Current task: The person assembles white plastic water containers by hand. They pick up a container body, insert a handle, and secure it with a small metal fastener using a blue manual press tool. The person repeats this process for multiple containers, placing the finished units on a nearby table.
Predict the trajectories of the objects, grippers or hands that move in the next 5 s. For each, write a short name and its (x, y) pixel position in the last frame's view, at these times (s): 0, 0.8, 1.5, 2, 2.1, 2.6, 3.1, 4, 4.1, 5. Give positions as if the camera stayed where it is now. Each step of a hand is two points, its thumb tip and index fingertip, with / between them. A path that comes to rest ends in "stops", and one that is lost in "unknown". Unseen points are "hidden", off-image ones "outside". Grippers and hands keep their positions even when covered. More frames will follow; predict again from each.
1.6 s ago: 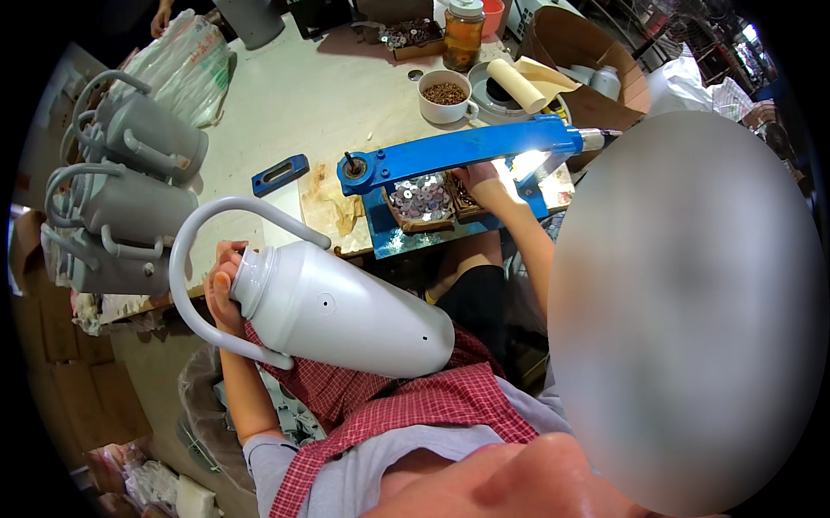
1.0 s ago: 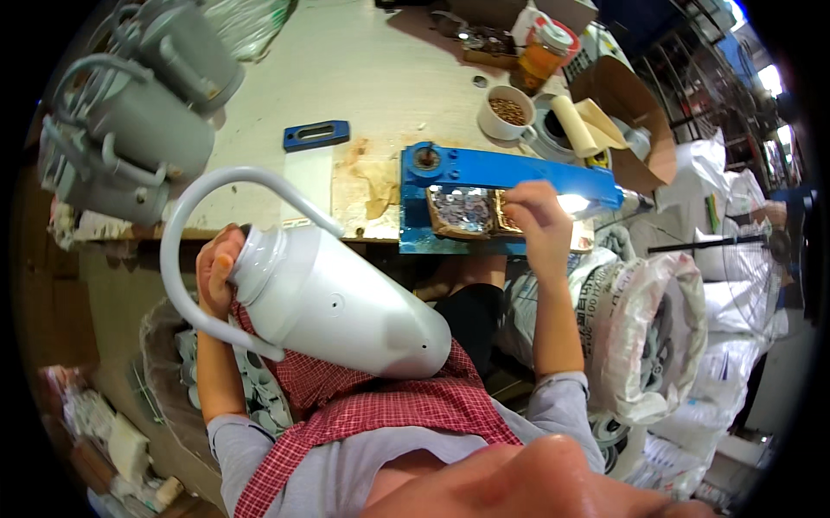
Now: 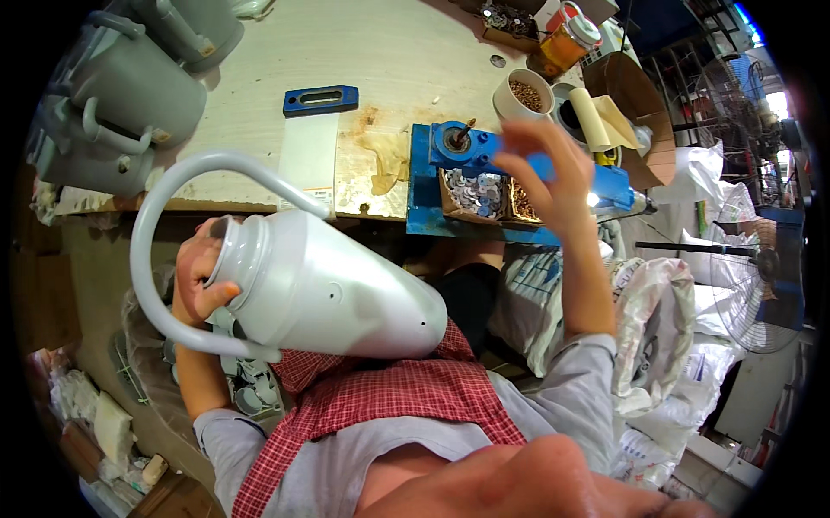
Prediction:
white plastic flask body with loop handle: (337, 287) (308, 287) (309, 259) (312, 258) (314, 259) (308, 190) (491, 164) (492, 182) (470, 172) (449, 146)
small silver washer: hidden (498, 199) (485, 130) (485, 132) (485, 133) (464, 143) hidden hidden hidden hidden
left hand: (241, 289)/(233, 274) (166, 271)/(183, 289) (156, 266)/(179, 240) (158, 265)/(187, 241) (158, 265)/(188, 242) (153, 234)/(173, 212) (337, 162)/(345, 185) (321, 167)/(334, 171) (315, 159)/(328, 160) (301, 113)/(322, 109)
right hand: (496, 154)/(508, 135) (508, 195)/(512, 187) (502, 137)/(493, 126) (499, 132)/(496, 125) (499, 131)/(496, 123) (548, 210)/(548, 203) (596, 237)/(590, 223) (596, 240)/(594, 235) (574, 229)/(575, 223) (665, 322)/(678, 313)

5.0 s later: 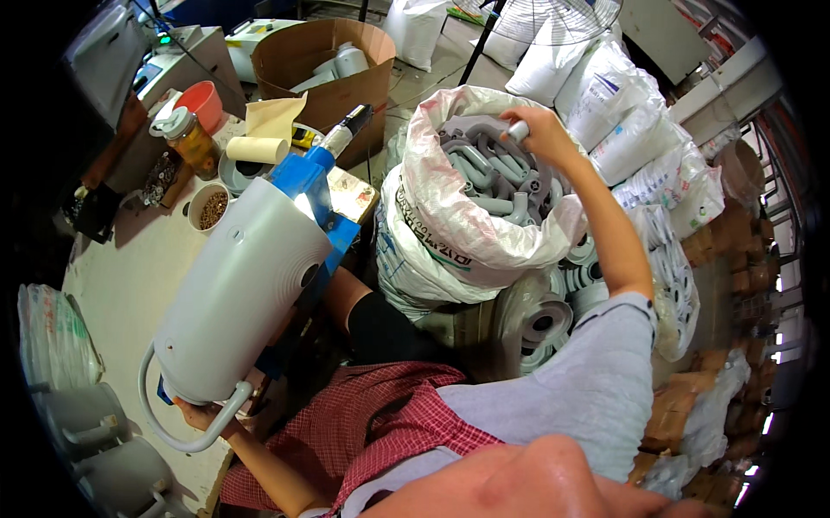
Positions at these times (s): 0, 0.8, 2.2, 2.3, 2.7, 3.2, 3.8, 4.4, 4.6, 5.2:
white plastic flask body with loop handle: (243, 291) (252, 278) (206, 331) (203, 335) (205, 335) (212, 333) (244, 421) (253, 427) (254, 431) (257, 440)
grey plastic side handle: (514, 132) (247, 218) (175, 324) (177, 322) (176, 323) (164, 311) (173, 423) (197, 432) (191, 443) (186, 460)
left hand: (171, 398)/(177, 378) (215, 376)/(217, 362) (228, 375)/(213, 368) (227, 377)/(211, 370) (228, 377)/(213, 368) (195, 387)/(208, 362) outside/(232, 514) outside outside outside
right hand: (509, 137)/(506, 116) (265, 202)/(223, 203) (189, 324)/(161, 323) (192, 324)/(163, 321) (190, 327)/(165, 322) (180, 331)/(156, 310) (293, 254)/(285, 248) (186, 328)/(178, 323) (190, 331)/(188, 323) (259, 333)/(248, 329)

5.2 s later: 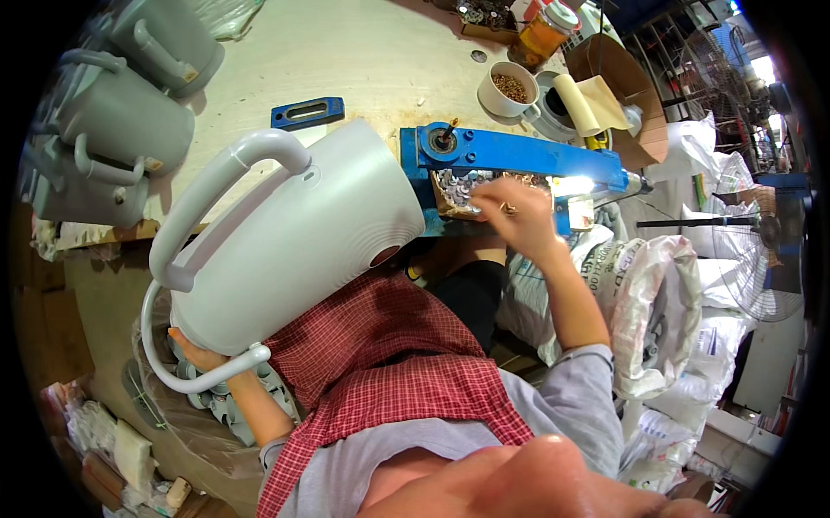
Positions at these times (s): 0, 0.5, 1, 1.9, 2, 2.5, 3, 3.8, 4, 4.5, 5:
white plastic flask body with loop handle: (298, 243) (296, 232) (304, 226) (326, 220) (337, 204) (378, 184) (369, 184) (373, 189) (371, 189) stops
grey plastic side handle: (214, 179) (212, 168) (227, 165) (265, 157) (291, 142) (353, 131) (362, 102) (290, 113) (286, 102) (312, 100) (336, 94)
small silver washer: hidden hidden (485, 186) (456, 125) hidden hidden hidden hidden hidden hidden hidden
left hand: (171, 330)/(183, 295) (173, 321)/(188, 290) (178, 319)/(195, 293) (179, 298)/(200, 271) (181, 282)/(206, 257) (212, 223)/(244, 214) (194, 221)/(228, 220) (199, 210)/(232, 210) (201, 208)/(231, 199) (195, 214)/(222, 199) (223, 203)/(232, 188)
right hand: (476, 203)/(475, 190) (476, 180)/(478, 175) (499, 188)/(493, 179) (478, 164)/(494, 129) (480, 186)/(493, 160) (513, 198)/(523, 183) (461, 117)/(454, 69) (464, 111)/(459, 62) (456, 111)/(450, 64) (460, 123)/(456, 83) (456, 116)/(455, 78)

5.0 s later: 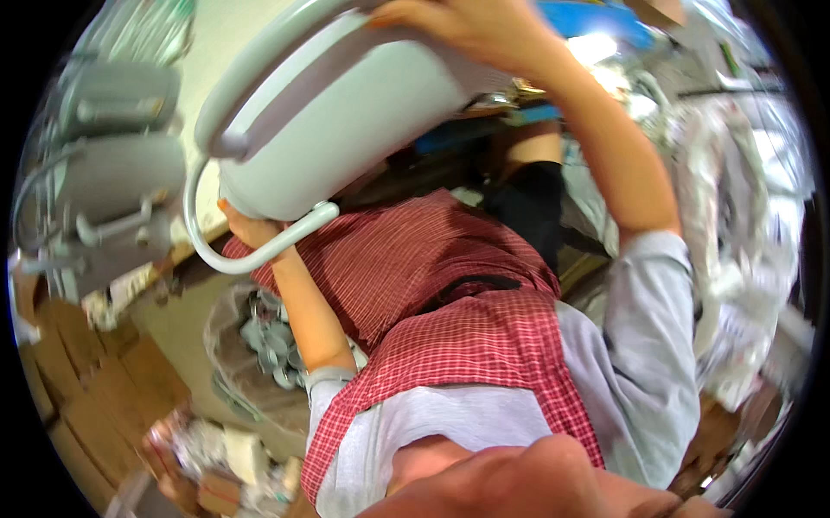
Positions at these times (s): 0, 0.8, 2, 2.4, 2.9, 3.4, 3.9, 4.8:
white plastic flask body with loop handle: (350, 123) (261, 195) (337, 234) (316, 298) (304, 311) (326, 277) (343, 265) (340, 262)
grey plastic side handle: (272, 49) (157, 198) (224, 185) (311, 309) (334, 347) (342, 260) (323, 248) (318, 237)
round grey plastic base cap: hidden (620, 290) (454, 113) (375, 149) (420, 272) (444, 272) (463, 264) (461, 260)
small barcode sticker: hidden hidden hidden hidden (321, 137) (315, 151) (435, 298) (419, 302)
left hand: (226, 197)/(232, 179) (228, 224)/(230, 202) (237, 329)/(244, 308) (250, 438)/(257, 412) (207, 384)/(220, 369) (206, 314)/(214, 304) (208, 299)/(217, 278) (211, 302)/(221, 287)
right hand: (395, 7)/outside (593, 303)/(626, 285) (462, 262)/(435, 186) (377, 200)/(366, 207) (326, 141)/(319, 128) (318, 141)/(314, 137) (428, 289)/(398, 277) (407, 293)/(384, 277)

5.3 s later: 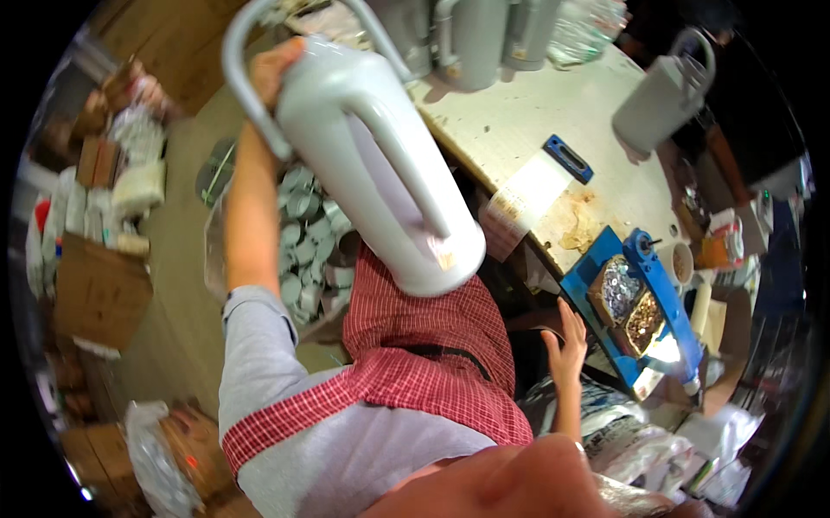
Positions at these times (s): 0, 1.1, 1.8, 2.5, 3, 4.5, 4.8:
white plastic flask body with loop handle: (373, 162) (392, 45) stops
grey plastic side handle: (402, 158) (431, 30) stops
round grey plastic base cap: (445, 269) (395, 98) stops
white woven sack of plastic handles: (629, 460) (629, 460) (637, 463) (633, 454) (604, 454) (593, 446) (615, 446)
left hand: (295, 49)/(313, 54) (515, 13)/(506, 0) (636, 409)/(635, 412) (681, 406)/(676, 405) (662, 389)/(657, 386) (595, 381)/(598, 393) (631, 371)/(631, 368)
right hand: (544, 331)/(564, 302) (610, 439)/(632, 436) outside/(598, 515) (670, 472)/(675, 471) (638, 497)/(633, 497) (542, 503)/(547, 496) (622, 499)/(636, 506)

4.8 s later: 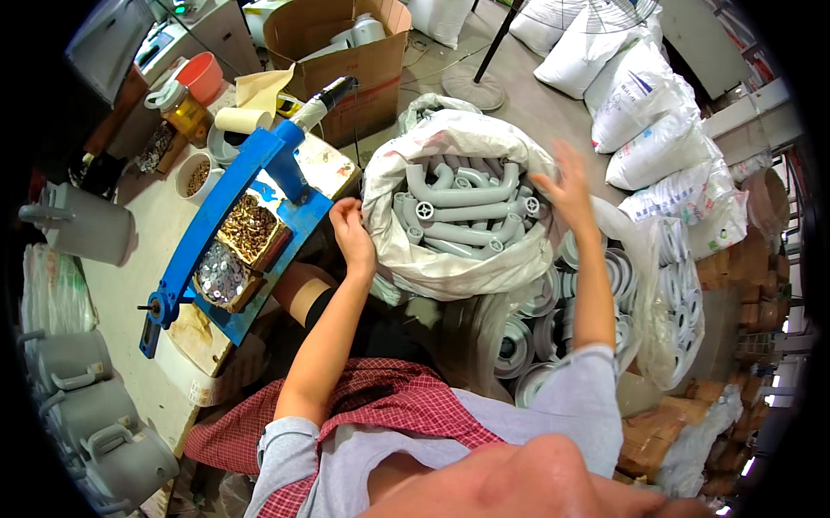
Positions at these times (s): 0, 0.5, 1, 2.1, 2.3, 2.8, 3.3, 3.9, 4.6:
white plastic flask body with loop handle: (86, 225) (86, 225) (86, 225) (259, 420) (254, 417) (235, 429) (232, 425) (235, 416) (222, 410)
white woven sack of plastic handles: (460, 205) (452, 200) (439, 197) stops
left hand: (357, 203)/(358, 198) (363, 144)/(366, 151) (333, 278)/(331, 267) (165, 452)/(161, 418) (185, 471)/(175, 423) (189, 489)/(172, 467) (203, 512)/(190, 491) stops
right hand: (545, 173)/(559, 146) (512, 102)/(491, 103) (472, 29)/(464, 14) (144, 433)/(128, 424) (251, 310)/(238, 298) (250, 232)/(251, 229) (148, 293)/(150, 284) (208, 248)/(202, 244) (271, 207)/(267, 202)

